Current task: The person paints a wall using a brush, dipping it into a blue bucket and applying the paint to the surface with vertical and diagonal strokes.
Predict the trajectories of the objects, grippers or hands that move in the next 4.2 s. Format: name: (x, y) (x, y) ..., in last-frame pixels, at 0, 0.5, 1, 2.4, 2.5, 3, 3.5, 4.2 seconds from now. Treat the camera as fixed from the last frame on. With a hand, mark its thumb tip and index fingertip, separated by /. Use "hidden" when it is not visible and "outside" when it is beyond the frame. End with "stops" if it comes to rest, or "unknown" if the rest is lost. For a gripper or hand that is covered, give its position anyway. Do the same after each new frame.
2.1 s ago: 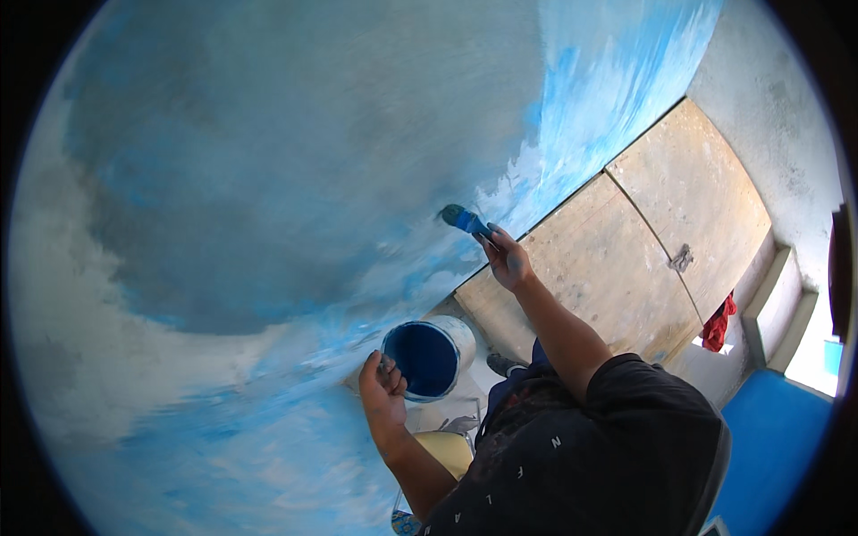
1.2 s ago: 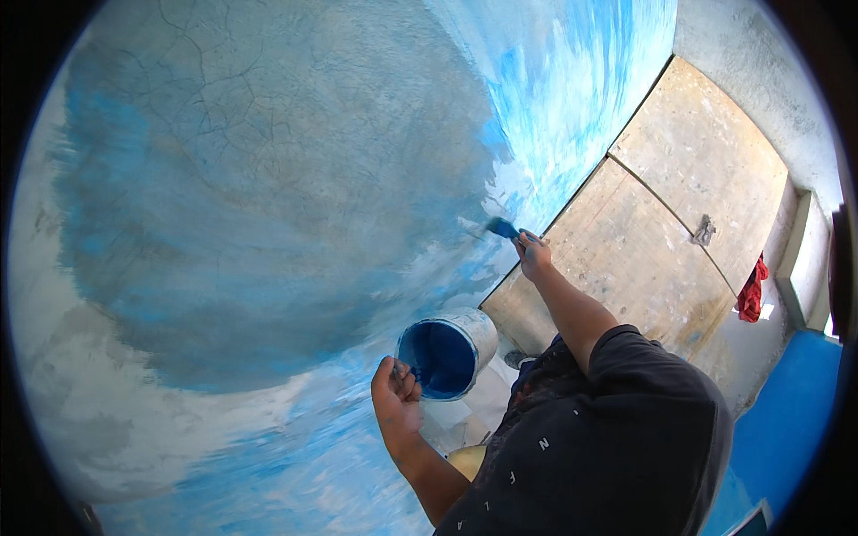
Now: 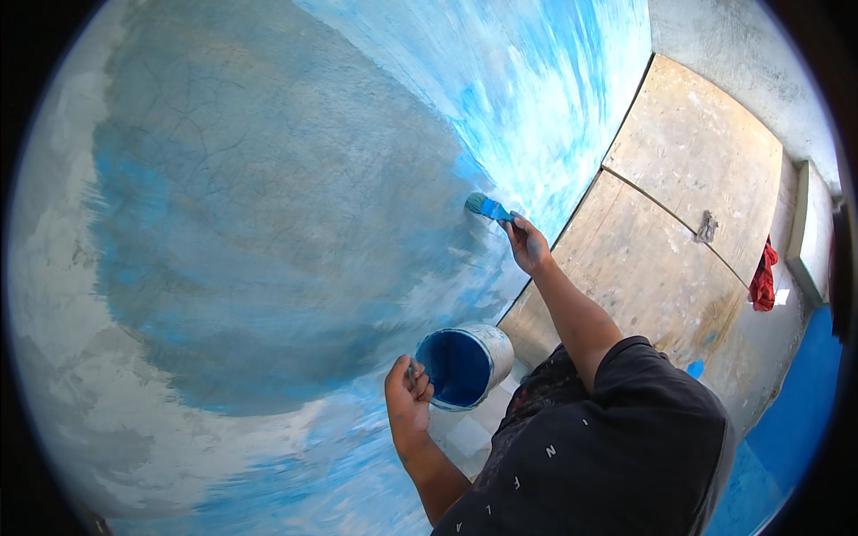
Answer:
blue paintbrush: (497, 213) (492, 194) (515, 233) (402, 250) (406, 261) (424, 293) (419, 335) (434, 342)
white bucket with blue interior: (463, 366) (466, 373) (454, 378) (453, 373) (454, 374) (443, 386) (404, 401) (374, 421)
left hand: (403, 356)/(411, 374) (402, 366)/(413, 382) (397, 369)/(407, 382) (418, 368)/(425, 381) (423, 368)/(429, 380) (426, 374)/(432, 386) (381, 376)/(389, 387) (365, 395)/(369, 405)
right hand: (517, 223)/(510, 216) (509, 191)/(506, 188) (519, 225)/(520, 222) (427, 271)/(408, 266) (432, 280)/(414, 275) (436, 296)/(426, 292) (427, 333)/(417, 329) (442, 347)/(436, 342)

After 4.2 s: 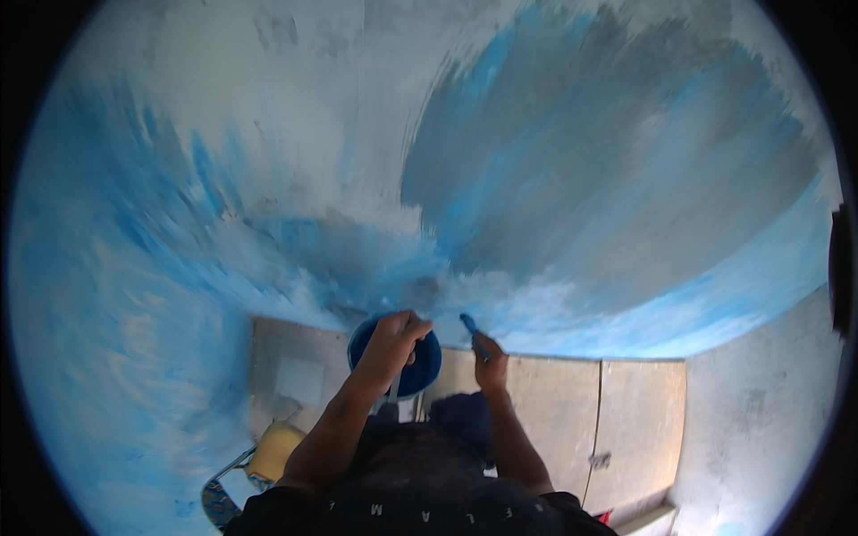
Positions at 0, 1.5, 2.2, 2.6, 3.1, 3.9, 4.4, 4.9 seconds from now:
blue paintbrush: (473, 331) (386, 351) (361, 353) (353, 343) (385, 337) (400, 335) (406, 336) (398, 337)
white bucket with blue interior: (395, 358) (311, 361) (280, 372) (286, 356) (300, 351) (308, 349) (314, 356) (319, 359)
left hand: (426, 321)/(415, 336) (345, 317)/(356, 335) (306, 316)/(326, 341) (304, 302)/(314, 326) (305, 291)/(317, 315) (321, 291)/(328, 316) (329, 297)/(335, 323) (341, 301)/(346, 328)
right hand: (474, 343)/(475, 333) (386, 353)/(391, 338) (353, 357)/(360, 352) (356, 350)/(357, 337) (415, 331)/(412, 322) (422, 334)/(422, 324) (419, 326)/(426, 315) (404, 330)/(409, 318)

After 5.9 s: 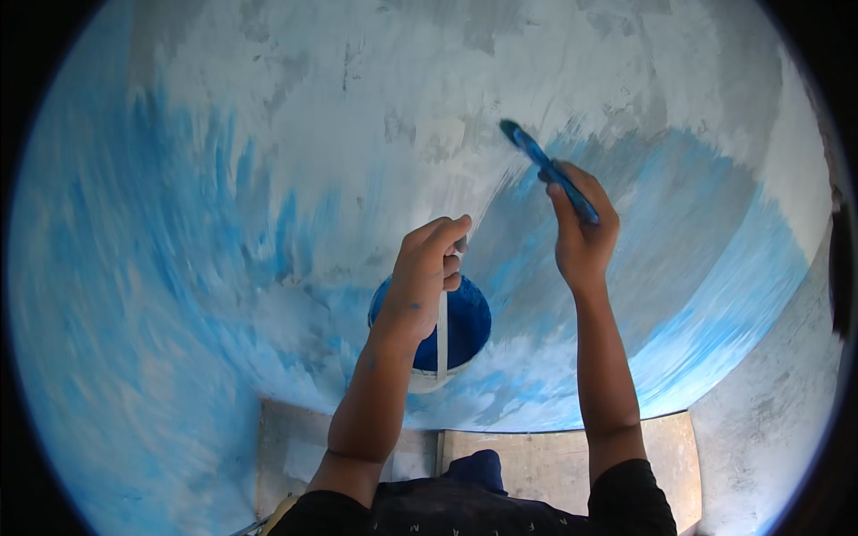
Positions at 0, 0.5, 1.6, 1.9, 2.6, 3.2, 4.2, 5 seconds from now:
blue paintbrush: (548, 169) (540, 137) (531, 205) (560, 188) (572, 177) (470, 255) (476, 215) (528, 194)
white bucket with blue interior: (430, 330) (401, 335) (401, 333) (402, 332) (397, 334) (394, 341) (382, 358) (380, 360)
left hand: (464, 221)/(446, 249) (436, 212)/(425, 242) (400, 236)/(393, 260) (403, 239)/(395, 264) (423, 239)/(413, 264) (422, 261)/(418, 285) (401, 297)/(399, 318) (398, 303)/(396, 323)
right hand: (554, 190)/(556, 170) (544, 163)/(542, 145) (550, 221)/(547, 205) (573, 212)/(573, 196) (578, 208)/(575, 193) (492, 265)/(479, 248) (498, 227)/(485, 214) (535, 227)/(528, 215)

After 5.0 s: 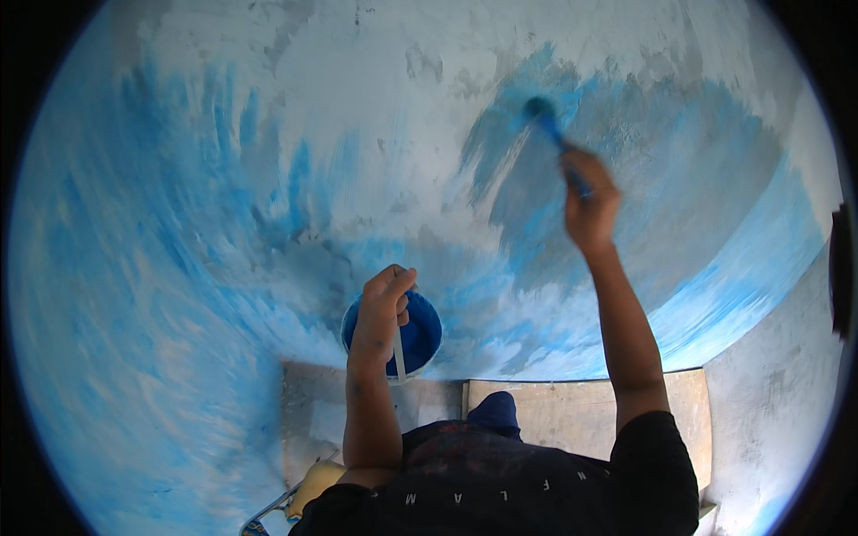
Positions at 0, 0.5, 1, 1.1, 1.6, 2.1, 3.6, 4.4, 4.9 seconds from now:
blue paintbrush: (558, 141) (574, 120) (553, 143) (563, 140) (535, 210) (502, 258) (527, 168) (476, 222) (523, 148)
white bucket with blue interior: (391, 334) (387, 336) (383, 333) (386, 332) (384, 338) (384, 339) (380, 344) (380, 345) (373, 346)
left hand: (410, 269)/(408, 291) (399, 266)/(399, 286) (397, 269)/(396, 291) (396, 271)/(394, 292) (392, 272)/(394, 294) (393, 278)/(388, 300) (389, 279)/(385, 300) (383, 283)/(378, 305) (378, 285)/(374, 307)
right hand: (565, 178)/(558, 165) (577, 159)/(571, 143) (562, 173)/(558, 159) (561, 179)/(554, 166) (540, 226)/(540, 215) (513, 269)/(509, 258) (518, 205)/(511, 194) (484, 246)/(471, 237) (514, 182)/(509, 167)

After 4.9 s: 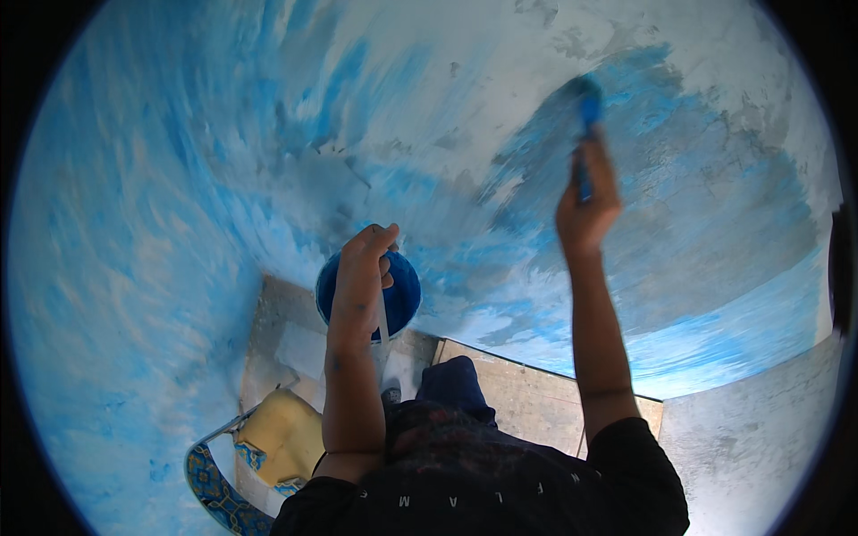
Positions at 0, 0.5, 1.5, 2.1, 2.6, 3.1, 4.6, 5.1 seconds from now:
blue paintbrush: (589, 131) (572, 137) (466, 243) (497, 217) (526, 191) (500, 243) (503, 323) (531, 309)
white bucket with blue interior: (369, 296) (348, 304) (330, 309) (342, 313) (354, 309) (384, 302) (449, 330) (473, 336)
left hand: (391, 229)/(379, 253) (372, 228)/(362, 253) (348, 237)/(342, 260) (361, 243)/(353, 266) (373, 231)/(369, 255) (423, 236)/(408, 257) (470, 270)/(460, 287) (483, 268)/(471, 284)
right hand: (567, 162)/(567, 145) (563, 168)/(563, 152) (469, 249)/(466, 238) (492, 244)/(485, 231) (514, 227)/(506, 214) (508, 255)/(511, 243) (529, 325)/(529, 313) (558, 314)/(554, 301)

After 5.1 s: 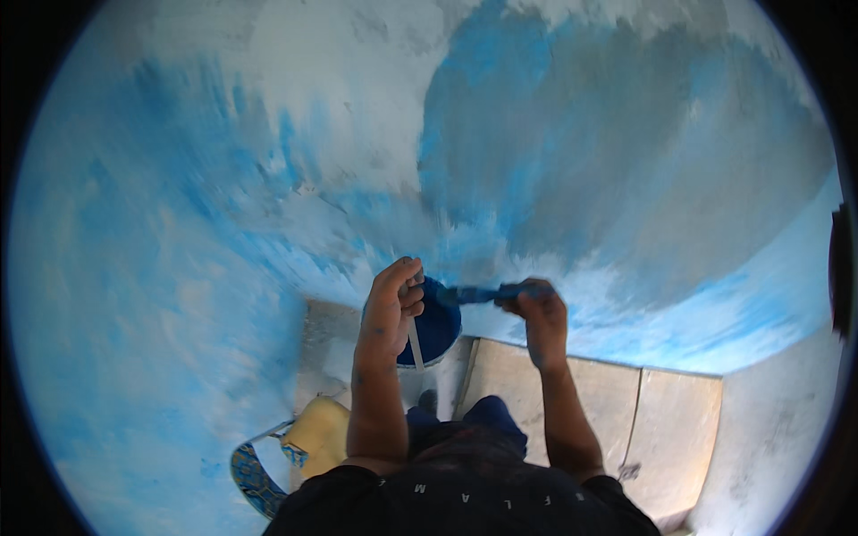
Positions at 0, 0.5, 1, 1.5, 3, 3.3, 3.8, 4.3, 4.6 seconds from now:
blue paintbrush: (493, 293) (595, 332) (505, 250) outside (628, 146) hidden hidden (736, 65) (743, 100)
white bucket with blue interior: (416, 322) (386, 382) (246, 301) (269, 253) (326, 265) stops
left hand: (414, 261)/(409, 277) (436, 304)/(417, 302) (261, 183)/(278, 146) (257, 110)/(273, 70) (351, 79)/outside (357, 77)/outside (351, 77)/outside (350, 78)/(385, 2) (349, 81)/(382, 5)
right hand: (522, 295)/(519, 283) (632, 355)/(642, 345) (540, 274)/(568, 256) (595, 29)/outside (649, 153)/(646, 127) unknown

